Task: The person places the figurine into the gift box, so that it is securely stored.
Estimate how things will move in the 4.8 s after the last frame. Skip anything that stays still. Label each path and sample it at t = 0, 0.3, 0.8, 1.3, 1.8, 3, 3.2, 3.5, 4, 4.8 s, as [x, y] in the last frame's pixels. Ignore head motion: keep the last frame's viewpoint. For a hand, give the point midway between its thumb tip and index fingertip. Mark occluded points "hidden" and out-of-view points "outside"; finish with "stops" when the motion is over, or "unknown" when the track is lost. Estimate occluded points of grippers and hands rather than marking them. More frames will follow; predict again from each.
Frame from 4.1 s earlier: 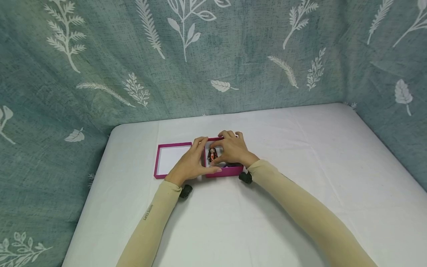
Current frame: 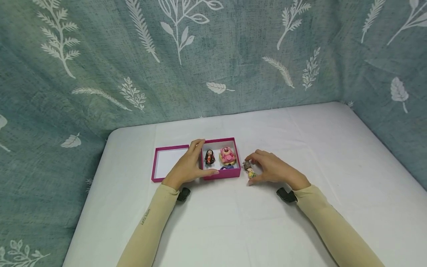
gray-headed yellow figurine: [250, 170] [250, 170] [251, 168] [252, 166] [251, 161] [215, 153] [215, 154] [213, 159] [211, 161] [213, 165]
right hand: [251, 171] [251, 171] [252, 170] [253, 169] [251, 164] [218, 155] [216, 156] [216, 160] [214, 162] [215, 164]

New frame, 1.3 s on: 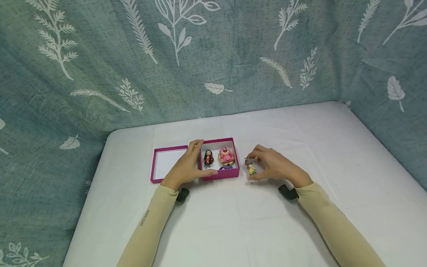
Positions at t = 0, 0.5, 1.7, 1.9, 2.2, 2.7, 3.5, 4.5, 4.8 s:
gray-headed yellow figurine: [251, 166] [249, 161] [214, 154] [213, 154] [211, 159] [210, 162] [212, 166] stops
right hand: [251, 168] [249, 164] [216, 155] [215, 156] [214, 160] [212, 163] [214, 164] stops

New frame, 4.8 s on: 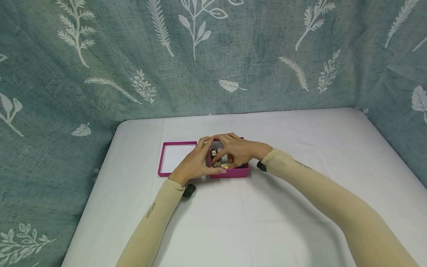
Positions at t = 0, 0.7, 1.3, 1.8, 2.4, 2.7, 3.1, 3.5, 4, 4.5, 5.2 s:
right hand: [224, 166] [223, 166] [224, 165] [231, 157] [242, 154] [243, 154] [243, 152] [244, 151] [241, 147] [203, 163] [201, 165]

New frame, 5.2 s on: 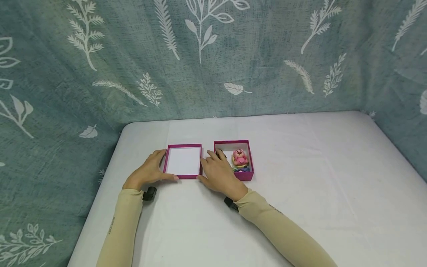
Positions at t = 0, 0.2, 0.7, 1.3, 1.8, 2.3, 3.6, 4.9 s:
magenta gift box lid: [183, 161] [183, 161] [183, 159] [190, 139] [222, 134] [232, 131] [234, 149] [233, 156]
left hand: [179, 162] [179, 162] [181, 159] [185, 143] [215, 140] [223, 141] [226, 151] [227, 161]
right hand: [206, 168] [205, 167] [204, 165] [213, 145] [243, 142] [254, 139] [248, 151] [247, 160]

